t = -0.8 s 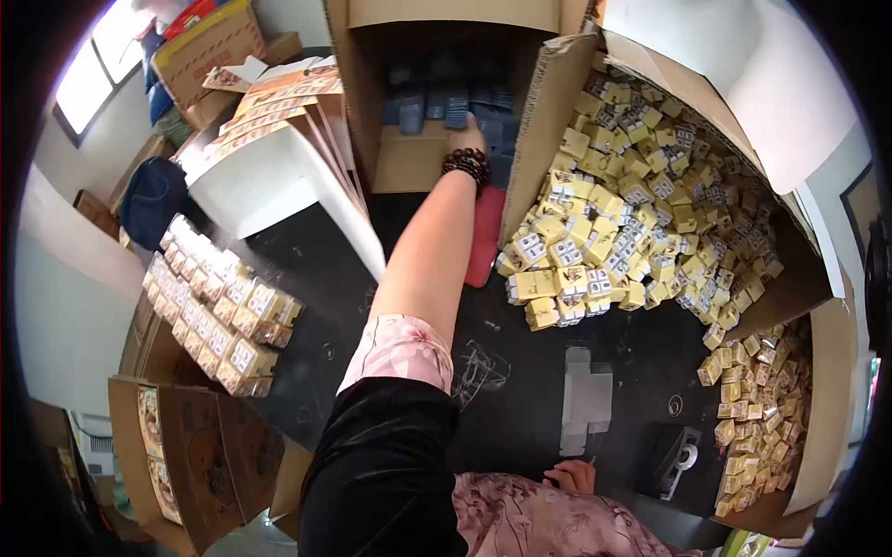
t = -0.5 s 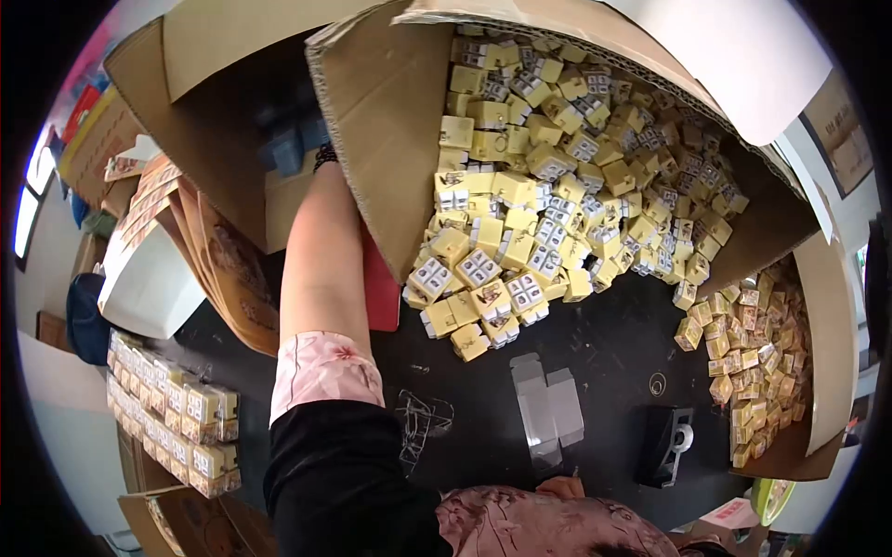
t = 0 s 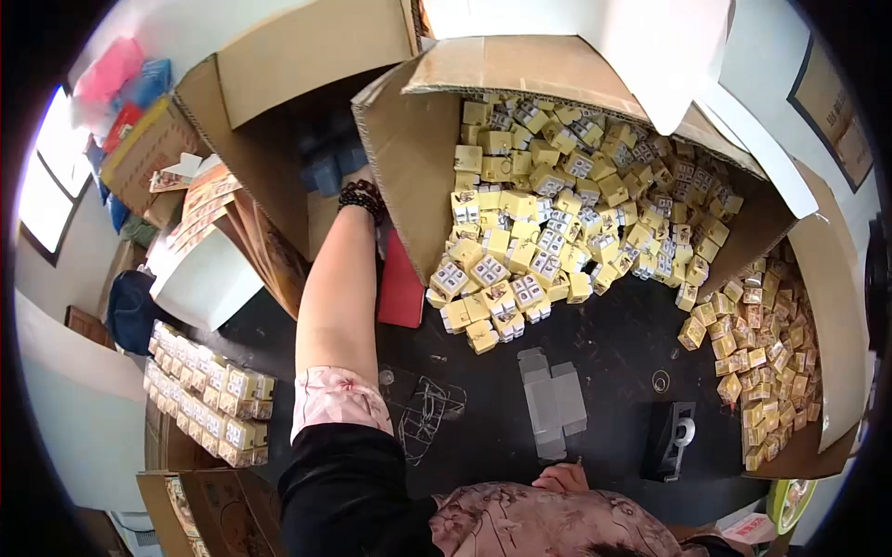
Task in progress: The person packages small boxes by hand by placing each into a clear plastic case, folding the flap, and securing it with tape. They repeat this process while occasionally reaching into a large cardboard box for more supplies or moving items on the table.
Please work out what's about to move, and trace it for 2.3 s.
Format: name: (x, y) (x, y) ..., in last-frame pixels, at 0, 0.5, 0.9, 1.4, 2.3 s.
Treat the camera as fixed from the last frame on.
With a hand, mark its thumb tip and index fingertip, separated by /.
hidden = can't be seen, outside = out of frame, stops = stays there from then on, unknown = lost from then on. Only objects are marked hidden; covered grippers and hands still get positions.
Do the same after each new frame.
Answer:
stack of flat clear plastic cases: (346, 201) (335, 238) (526, 517) (559, 546) outside
left hand: (383, 182)/(381, 190) (336, 259)/(329, 259) outside/(488, 509) (571, 551)/(542, 530) outside/(564, 545)
right hand: (535, 495)/(537, 487) (542, 498)/(545, 488) (544, 534)/(546, 490) outside (635, 535)/(616, 525)

